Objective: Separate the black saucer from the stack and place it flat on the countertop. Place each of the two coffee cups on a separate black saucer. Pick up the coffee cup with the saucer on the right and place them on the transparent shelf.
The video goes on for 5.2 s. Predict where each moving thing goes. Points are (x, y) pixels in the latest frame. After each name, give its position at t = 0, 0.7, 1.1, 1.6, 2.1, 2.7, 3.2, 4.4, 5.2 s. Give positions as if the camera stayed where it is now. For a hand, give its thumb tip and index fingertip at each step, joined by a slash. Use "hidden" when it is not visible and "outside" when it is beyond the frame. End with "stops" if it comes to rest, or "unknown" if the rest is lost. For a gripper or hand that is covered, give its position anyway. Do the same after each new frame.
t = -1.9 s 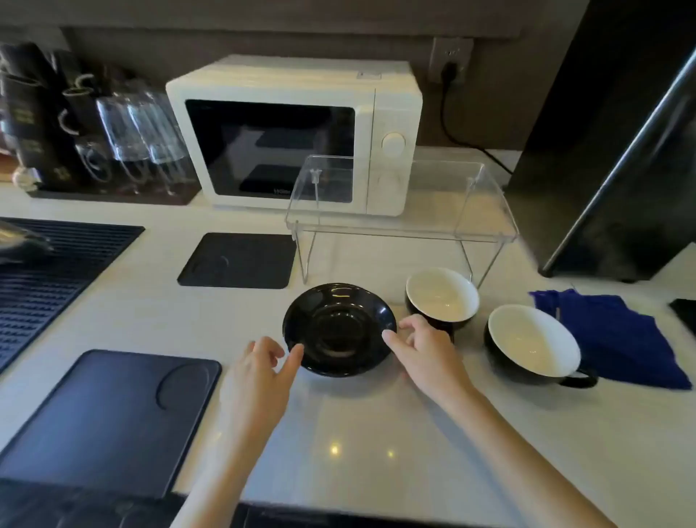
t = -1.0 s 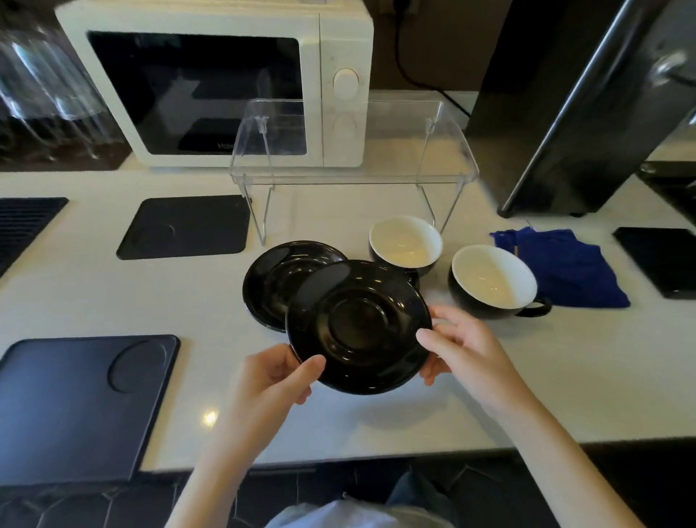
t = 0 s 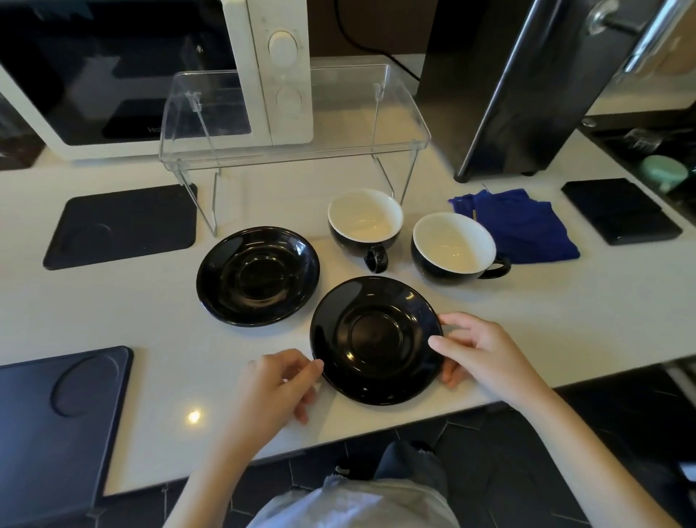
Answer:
black saucer: (376, 340) (376, 345) (376, 345) (376, 345) (376, 345) (376, 345) (376, 345) (377, 330) (359, 220)
black coffee cup with white inside: (364, 223) (364, 223) (362, 219) (327, 207) (255, 245) (253, 258) (253, 264) stops
black coffee cup with white inside: (452, 248) (452, 248) (449, 251) (448, 233) (387, 294) (382, 316) (384, 319) (383, 301) (366, 170)
left hand: (320, 358)/(319, 383) (397, 257)/(395, 269) (379, 248)/(383, 259) (311, 235)/(323, 253) (237, 286)/(252, 307) (239, 299)/(256, 322) (208, 314)/(215, 313) (232, 307)/(230, 283) (285, 206)/(297, 198)
right hand: (429, 339)/(422, 322) (505, 257)/(492, 263) (490, 265)/(485, 291) (485, 259)/(477, 290) (439, 318)/(438, 357) (434, 347)/(433, 381) (460, 333)/(445, 339) (423, 322)/(417, 316) (418, 205)/(405, 209)

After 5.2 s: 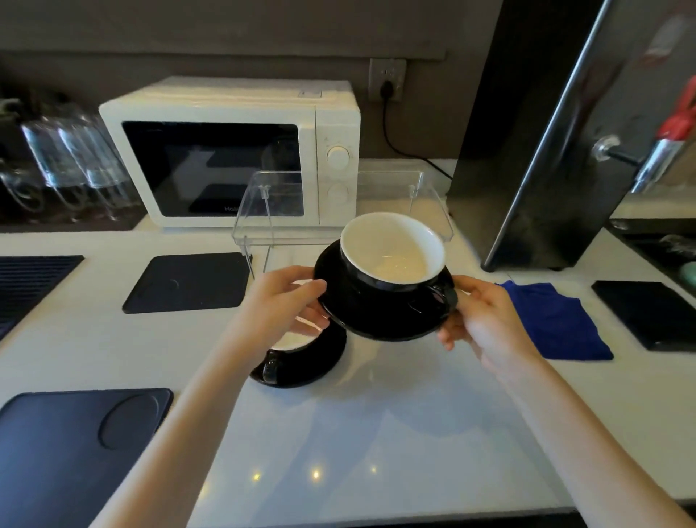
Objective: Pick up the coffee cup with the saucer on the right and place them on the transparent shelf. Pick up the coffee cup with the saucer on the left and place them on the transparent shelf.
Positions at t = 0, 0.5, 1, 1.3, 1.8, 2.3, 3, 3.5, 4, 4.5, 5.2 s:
black saucer: (384, 298) (390, 217) (385, 209) (384, 213) (389, 202) stops
black saucer: (300, 352) (300, 352) (300, 352) (300, 352) (300, 352) (294, 347) (290, 332) (282, 217) (285, 221) (287, 218) (288, 216)
black coffee cup with white inside: (291, 340) (291, 340) (291, 340) (291, 340) (291, 340) (290, 324) (286, 304) (278, 178) (282, 188) (286, 187) (288, 187)
black coffee cup with white inside: (393, 258) (394, 182) stops
left hand: (323, 281)/(333, 276) (337, 206)/(346, 208) (341, 205)/(348, 209) (342, 208)/(348, 209) (318, 203)/(321, 209) (237, 337)/(235, 335) (242, 340)/(249, 326) (232, 219)/(236, 211) (243, 219)/(245, 215) (246, 217)/(249, 214) (247, 213)/(251, 213)
right hand: (438, 291)/(425, 293) (433, 210)/(425, 214) (425, 202)/(423, 207) (427, 209)/(424, 211) (433, 214)/(436, 229) (338, 335)/(340, 334) (338, 327)/(338, 320) (335, 210)/(331, 216) (327, 208)/(327, 218) (335, 206)/(336, 205) (333, 206)/(335, 195)

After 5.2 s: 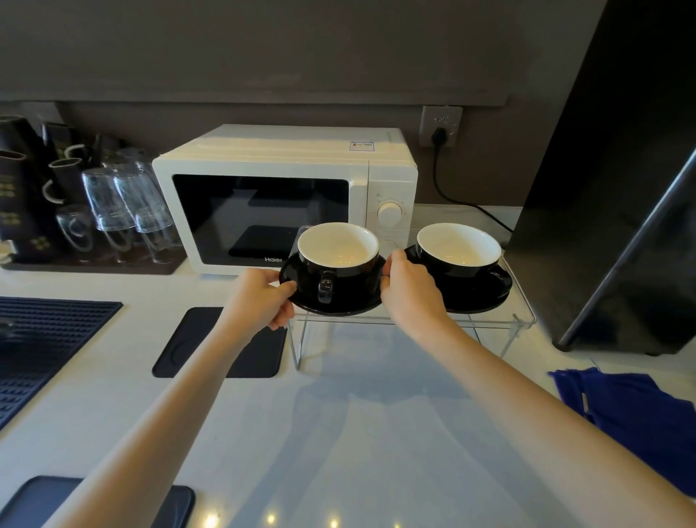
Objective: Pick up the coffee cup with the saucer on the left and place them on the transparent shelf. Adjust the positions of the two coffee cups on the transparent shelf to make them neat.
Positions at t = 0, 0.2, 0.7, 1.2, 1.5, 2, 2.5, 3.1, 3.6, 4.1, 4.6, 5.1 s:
black saucer: (458, 282) (458, 282) (458, 282) (458, 282) (458, 282) (458, 282) (458, 282) (454, 260) stops
black coffee cup with white inside: (458, 254) (458, 254) (458, 254) (458, 254) (458, 254) (458, 254) (458, 254) (457, 237) stops
left hand: (291, 282)/(295, 279) (293, 280)/(293, 276) (298, 324)/(303, 329) (288, 303)/(296, 296) (289, 308)/(293, 287) (291, 313)/(300, 302) (296, 320)/(296, 294) (289, 307)/(291, 296) (287, 303)/(294, 286) (288, 302)/(303, 290) stops
right hand: (388, 278)/(389, 264) (388, 276)/(389, 279) (471, 314)/(478, 315) (457, 302)/(496, 316) (446, 307)/(499, 302) (453, 291)/(502, 272) (459, 286)/(498, 266) (454, 313)/(452, 308) (472, 295)/(464, 285) (478, 290)/(469, 280) (476, 288)/(469, 274) (354, 323)/(359, 307)

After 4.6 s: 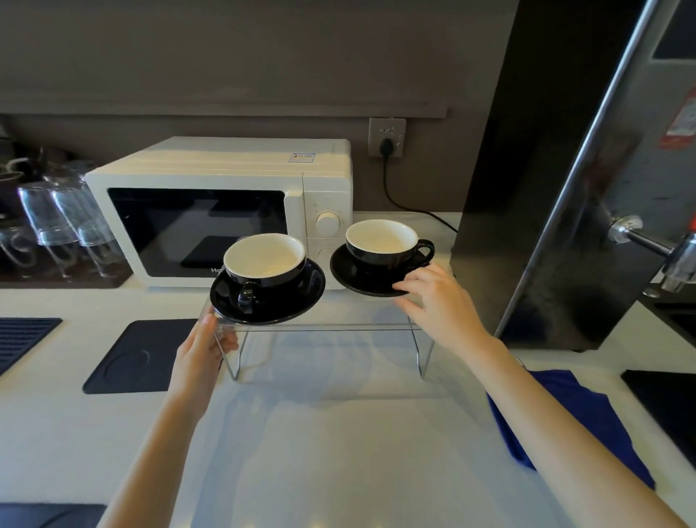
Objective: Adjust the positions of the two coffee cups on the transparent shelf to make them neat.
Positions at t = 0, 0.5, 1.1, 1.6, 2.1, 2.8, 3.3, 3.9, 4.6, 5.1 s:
black saucer: (268, 290) (272, 291) (273, 286) (276, 286) (276, 286) (275, 291) (276, 290) (274, 290) (274, 271) (273, 270)
black coffee cup with white inside: (264, 265) (269, 264) (270, 260) (272, 260) (274, 262) (276, 265) (274, 263) (273, 262) (273, 246) (273, 246)
left hand: (214, 314)/(232, 299) (216, 313)/(231, 296) (213, 315)/(217, 297) (218, 315)/(234, 304) (214, 315)/(219, 298) stops
right hand: (397, 293)/(392, 280) (272, 331)/(278, 315) (274, 314)/(278, 310) (221, 306)/(220, 293) (264, 318)/(269, 326) (297, 318)/(287, 309) (309, 310)/(298, 302) (274, 322)/(278, 324) (280, 289)/(282, 293) (280, 289)/(285, 289)

